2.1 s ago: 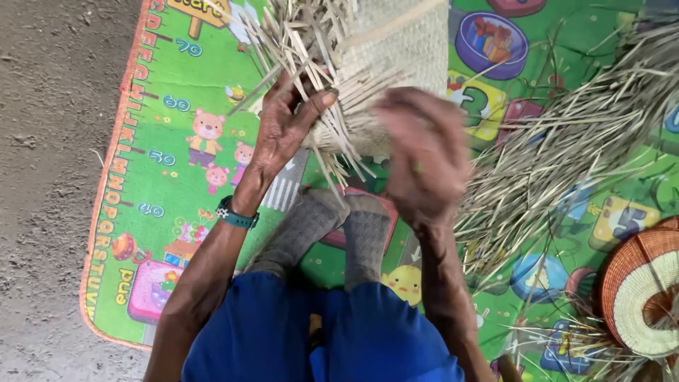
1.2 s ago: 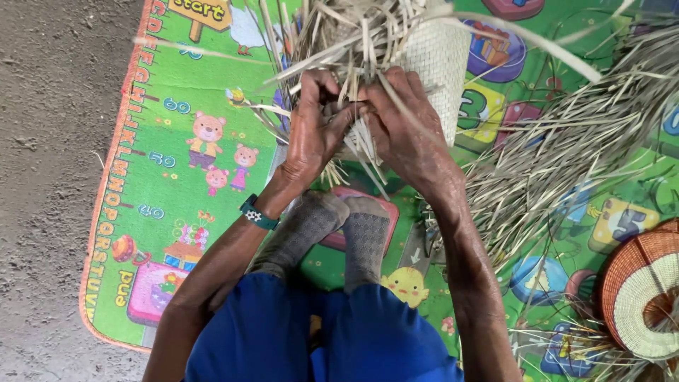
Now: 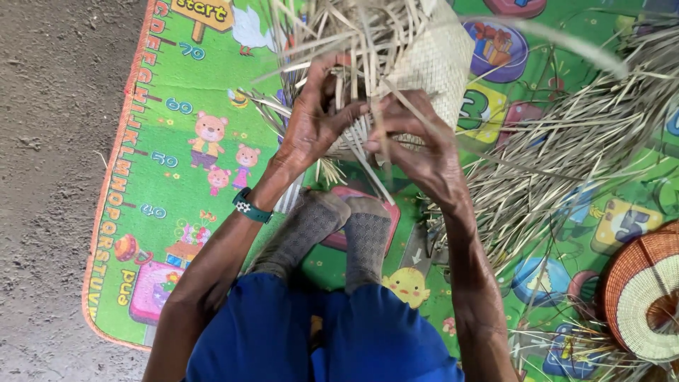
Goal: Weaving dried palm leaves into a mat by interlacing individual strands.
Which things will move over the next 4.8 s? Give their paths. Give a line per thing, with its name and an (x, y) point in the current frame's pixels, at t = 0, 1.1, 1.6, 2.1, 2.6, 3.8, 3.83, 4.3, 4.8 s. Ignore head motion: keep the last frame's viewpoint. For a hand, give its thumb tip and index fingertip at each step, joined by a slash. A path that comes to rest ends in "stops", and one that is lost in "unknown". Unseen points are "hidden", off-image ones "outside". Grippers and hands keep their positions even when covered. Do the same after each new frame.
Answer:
left hand: (369, 107)/(353, 54) (323, 135)/(355, 116) (337, 116)/(335, 113) (331, 139)/(340, 125) (352, 142)/(353, 135) (354, 142)/(355, 135) (355, 143)/(356, 135) (363, 130)/(367, 129) (368, 135)/(369, 135)
right hand: (368, 142)/(372, 137) (364, 119)/(365, 101) (362, 113)/(385, 84) (369, 119)/(380, 96) (403, 109)/(392, 91) (375, 132)/(374, 129) (375, 130)/(377, 128) (395, 119)/(398, 131) (429, 104)/(439, 110)

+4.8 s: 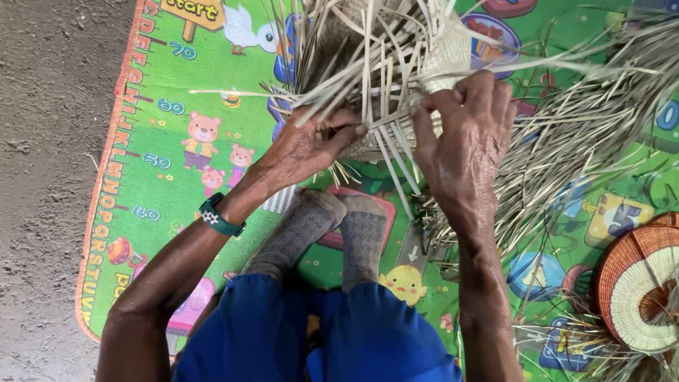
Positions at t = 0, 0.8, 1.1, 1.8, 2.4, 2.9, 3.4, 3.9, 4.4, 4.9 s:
left hand: (361, 134)/(362, 134) (355, 138)/(371, 127) (350, 133)/(374, 125) (353, 146)/(364, 137) (357, 130)/(362, 118) (359, 134)/(364, 132) (315, 104)/(336, 110) (353, 126)/(360, 131) (352, 127)/(356, 132) (349, 126)/(352, 132)
right hand: (421, 102)/(432, 108) (382, 133)/(384, 130) (379, 128)/(378, 125) (378, 114)/(376, 109) (374, 112)/(372, 109) (377, 117)/(372, 117) (404, 144)/(396, 133) (420, 126)/(430, 120) (402, 122)/(409, 128) (398, 130)/(399, 125)

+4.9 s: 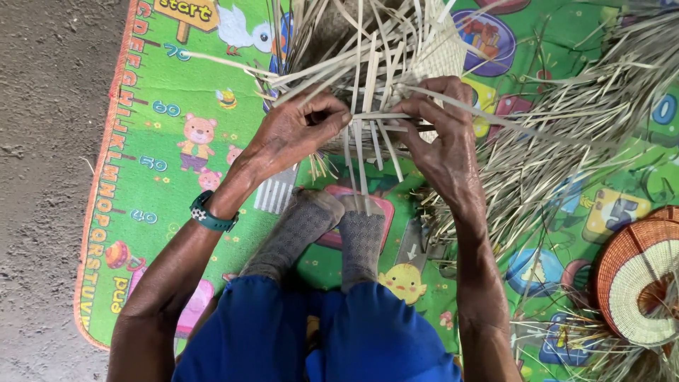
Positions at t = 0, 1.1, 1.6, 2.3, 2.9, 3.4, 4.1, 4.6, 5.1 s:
left hand: (341, 120)/(345, 127) (340, 118)/(346, 123) (352, 123)/(358, 123) (361, 135)/(364, 134) (358, 140)/(363, 125) (352, 133)/(354, 138) (345, 122)/(352, 127) (353, 132)/(359, 135) (351, 125)/(354, 117)
right hand: (392, 123)/(393, 119) (442, 115)/(439, 100) (362, 136)/(368, 124) (372, 124)/(362, 123) (367, 123)/(366, 124) (367, 119)/(372, 109) (364, 142)/(356, 136) (381, 116)/(377, 113) (378, 106)/(381, 96)

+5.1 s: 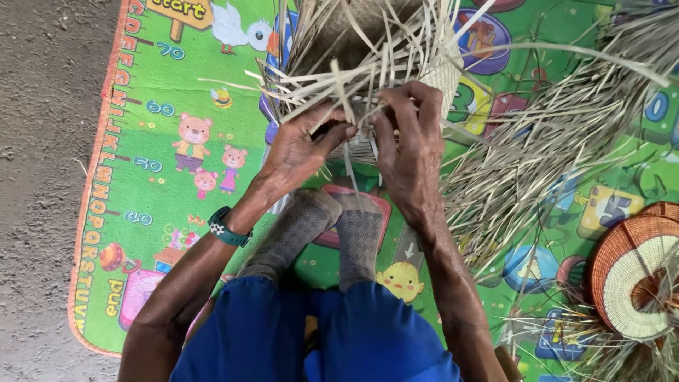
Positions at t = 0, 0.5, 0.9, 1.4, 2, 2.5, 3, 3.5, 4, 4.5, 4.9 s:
left hand: (350, 128)/(353, 120) (347, 126)/(347, 119) (348, 122)/(346, 118) (343, 126)/(346, 132) (341, 115)/(339, 123) (342, 117)/(339, 127) (345, 116)/(350, 128) (357, 123)/(362, 137) (346, 115)/(352, 120) (341, 115)/(344, 129) (354, 122)/(361, 127)
right hand: (377, 110)/(380, 99) (371, 147)/(363, 124) (362, 126)/(355, 120) (358, 130)/(352, 127) (342, 172)/(337, 157) (364, 148)/(361, 133) (358, 140)/(355, 132) (381, 122)/(366, 116) (365, 128)/(353, 113) (358, 132)/(347, 122) (371, 111)/(366, 107)

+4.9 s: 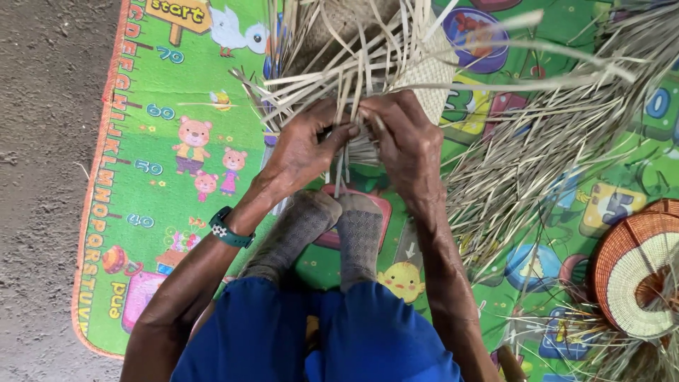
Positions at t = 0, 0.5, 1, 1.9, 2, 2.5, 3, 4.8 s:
left hand: (351, 123)/(358, 128) (346, 119)/(348, 116) (348, 120)/(346, 134) (335, 113)/(328, 129) (337, 119)/(331, 129) (342, 117)/(340, 132) (346, 132)/(329, 140) (337, 129)/(347, 112)
right hand: (368, 112)/(362, 108) (357, 118)/(356, 112) (364, 129)/(355, 126) (349, 151)/(338, 139) (349, 151)/(338, 141) (383, 105)/(379, 89) (340, 76)/(364, 88) unknown

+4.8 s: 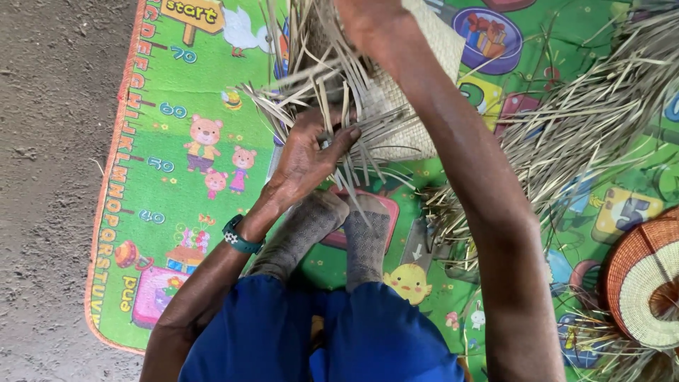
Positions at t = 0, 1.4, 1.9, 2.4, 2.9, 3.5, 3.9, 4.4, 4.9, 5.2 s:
left hand: (347, 131)/(358, 113) (353, 132)/(342, 127) (356, 136)/(350, 144) (357, 148)/(352, 146) (337, 144)/(322, 126) (326, 147)/(315, 146) (316, 155)/(324, 152) (339, 155)/(340, 144) (339, 149)/(345, 150) (336, 148)/(343, 150)

